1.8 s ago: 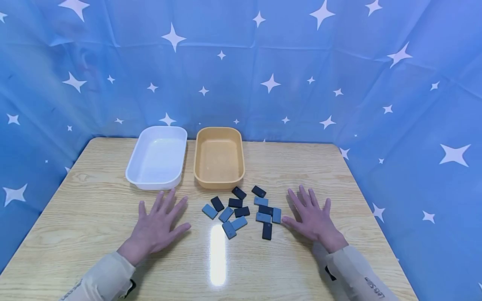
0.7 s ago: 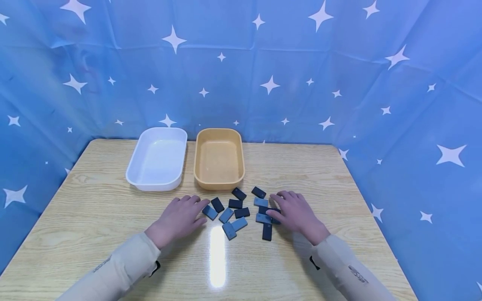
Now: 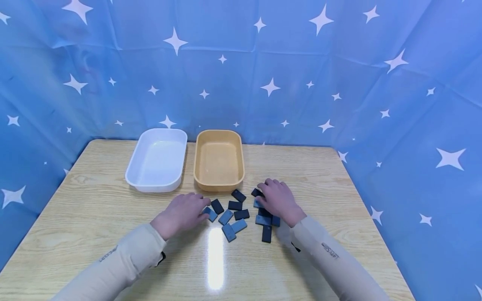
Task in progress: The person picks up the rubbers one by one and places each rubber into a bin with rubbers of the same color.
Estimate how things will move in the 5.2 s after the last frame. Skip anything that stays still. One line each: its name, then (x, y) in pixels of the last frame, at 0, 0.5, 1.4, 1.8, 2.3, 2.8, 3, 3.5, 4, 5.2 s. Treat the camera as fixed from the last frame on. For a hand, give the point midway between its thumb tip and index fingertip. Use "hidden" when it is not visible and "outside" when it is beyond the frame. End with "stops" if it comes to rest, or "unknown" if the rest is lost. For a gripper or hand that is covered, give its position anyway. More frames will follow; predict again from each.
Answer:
black rubber: (258, 193) (256, 193) (256, 192) (257, 191) (257, 180) (253, 172) (250, 169) (232, 163) (217, 166) (205, 173)
left hand: (213, 213) (208, 217) (207, 218) (207, 219) (206, 217) (205, 217) (205, 217) (204, 216) stops
right hand: (263, 193) (258, 193) (258, 194) (259, 193) (261, 180) (256, 172) (254, 169) (235, 164) (220, 166) (210, 172)

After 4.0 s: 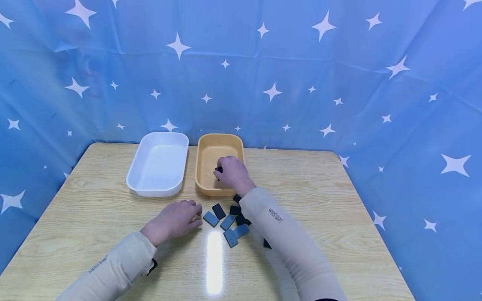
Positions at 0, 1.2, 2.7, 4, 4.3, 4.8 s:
black rubber: (219, 170) (206, 177) stops
left hand: (205, 220) (203, 221) (209, 216) (218, 221) stops
right hand: (222, 170) (212, 176) (226, 161) (270, 185) (275, 189) (281, 195)

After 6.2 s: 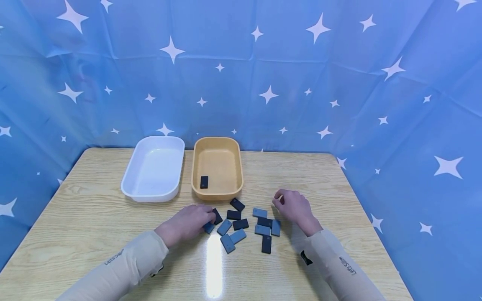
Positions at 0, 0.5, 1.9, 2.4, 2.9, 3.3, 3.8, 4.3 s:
blue rubber: (209, 227) (205, 226) (183, 195) (161, 177) (153, 172) (149, 172) (150, 177) hidden
left hand: (213, 227) (210, 226) (193, 196) (171, 180) (161, 172) (155, 175) (152, 181) (149, 179)

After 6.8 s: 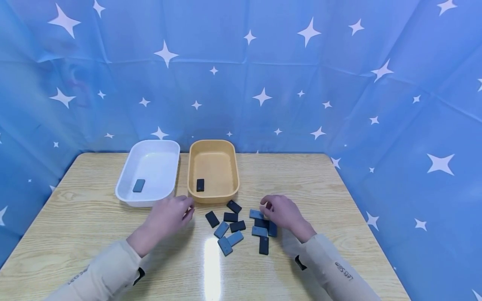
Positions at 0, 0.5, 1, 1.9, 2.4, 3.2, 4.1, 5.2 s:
black rubber: (233, 207) (233, 207) (233, 207) (233, 207) (233, 206) (234, 205) (248, 202) (242, 183)
left hand: (197, 210) (205, 222) (207, 223) (207, 225) (206, 225) (204, 227) stops
right hand: (266, 207) (259, 211) (256, 213) (245, 209) (238, 207) (238, 206) (252, 203) (244, 181)

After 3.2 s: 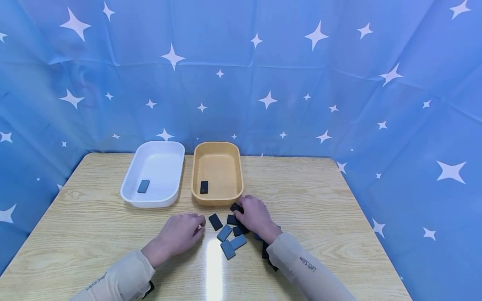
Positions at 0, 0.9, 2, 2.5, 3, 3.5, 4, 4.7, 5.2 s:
black rubber: (237, 208) (251, 205) (246, 186) (227, 180) (219, 180) (215, 182) (215, 184) stops
right hand: (241, 209) (256, 206) (248, 184) (230, 179) (224, 181) (221, 183) (221, 185) (221, 182) (227, 176)

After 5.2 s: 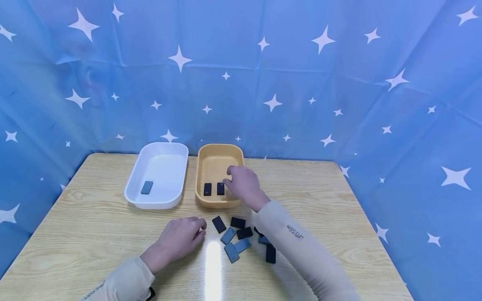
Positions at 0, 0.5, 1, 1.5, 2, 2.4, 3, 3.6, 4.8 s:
blue rubber: (228, 236) (228, 236) (228, 236) (228, 236) (228, 236) (233, 233) (233, 233) (230, 234) (205, 224)
left hand: (209, 232) (214, 234) (219, 232) (230, 234) (239, 235) (239, 234) (239, 234) (235, 234) (216, 221)
right hand: (231, 178) (253, 185) (268, 193) (278, 201) (284, 204) stops

